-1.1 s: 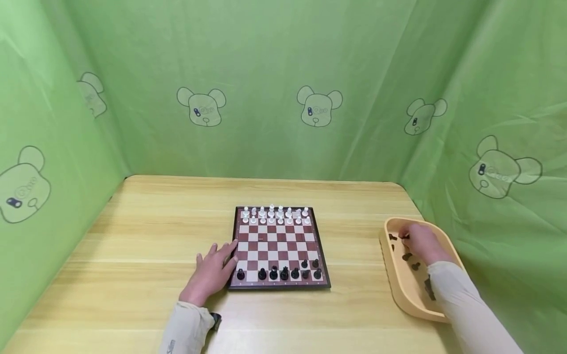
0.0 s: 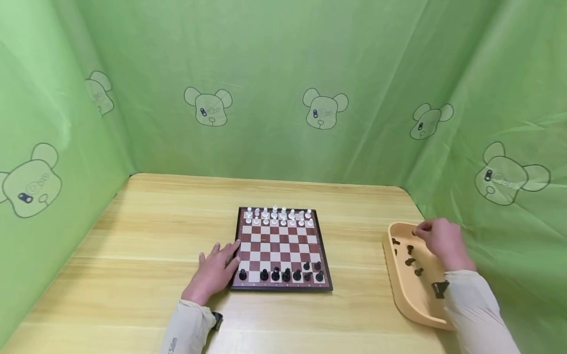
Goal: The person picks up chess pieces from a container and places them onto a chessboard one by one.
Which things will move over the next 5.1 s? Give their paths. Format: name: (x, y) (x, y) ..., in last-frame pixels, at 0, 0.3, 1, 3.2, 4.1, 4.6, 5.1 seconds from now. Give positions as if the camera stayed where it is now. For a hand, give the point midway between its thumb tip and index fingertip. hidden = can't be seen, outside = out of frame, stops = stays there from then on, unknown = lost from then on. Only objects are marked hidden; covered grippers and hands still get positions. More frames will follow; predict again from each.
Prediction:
black chess pawn: (415, 233) (412, 217) (394, 202) (296, 251) (298, 265) stops
right hand: (427, 230) (423, 213) (409, 200) (313, 250) (312, 261) stops

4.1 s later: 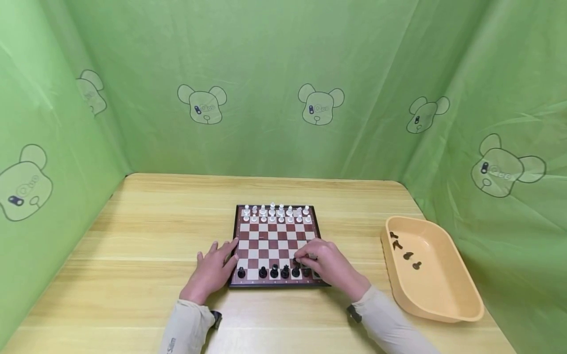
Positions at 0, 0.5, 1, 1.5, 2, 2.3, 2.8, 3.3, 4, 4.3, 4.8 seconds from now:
right hand: (311, 257) (310, 260) (309, 260) (325, 244) (386, 220) (401, 222) (409, 229) (401, 236) (404, 239) (405, 240) (411, 234)

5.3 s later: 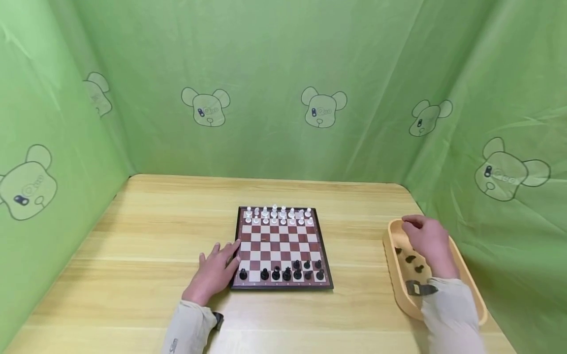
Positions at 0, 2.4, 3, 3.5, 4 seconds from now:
black chess pawn: hidden (294, 220) (286, 246) (285, 258) (286, 262)
right hand: (415, 218) (308, 219) (298, 244) (298, 255) (299, 260)

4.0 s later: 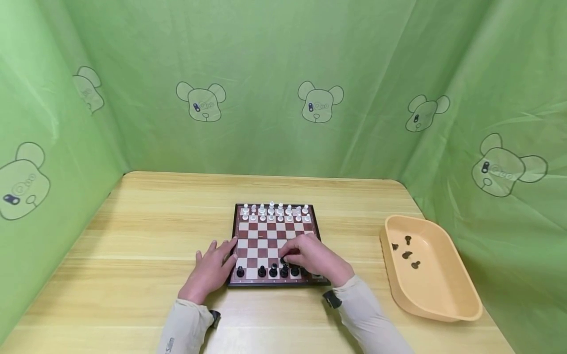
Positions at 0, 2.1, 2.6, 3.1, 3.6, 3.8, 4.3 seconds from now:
black chess pawn: (394, 246) (394, 246) (394, 246) (396, 244) (398, 243) (398, 244) (407, 238)
right hand: (297, 257) (410, 227) (407, 232) (403, 237) (406, 244) (407, 245) (418, 232)

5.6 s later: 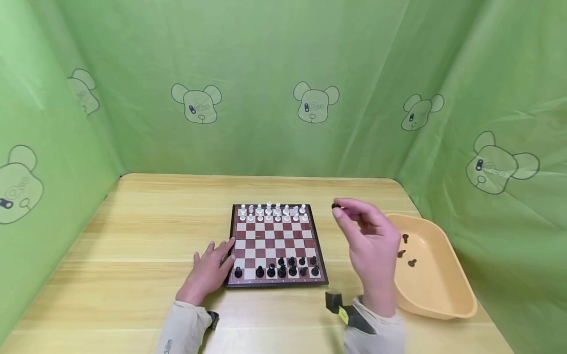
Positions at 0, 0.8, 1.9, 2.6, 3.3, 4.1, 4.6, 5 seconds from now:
black chess pawn: (336, 206) (290, 217) (269, 246) (270, 260) stops
right hand: (350, 207) (305, 220) (282, 243) (283, 253) (284, 258) (314, 237) (392, 210) (411, 216)

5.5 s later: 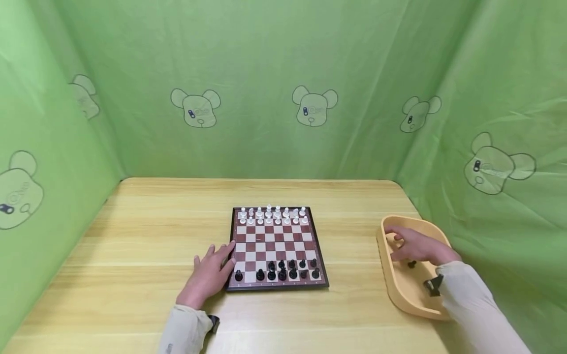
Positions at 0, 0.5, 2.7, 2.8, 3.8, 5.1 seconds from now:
black chess pawn: hidden (387, 240) (375, 212) (373, 212) (321, 220) (290, 227)
right hand: (397, 245) (395, 246) (387, 211) (385, 210) (336, 220) (302, 228)

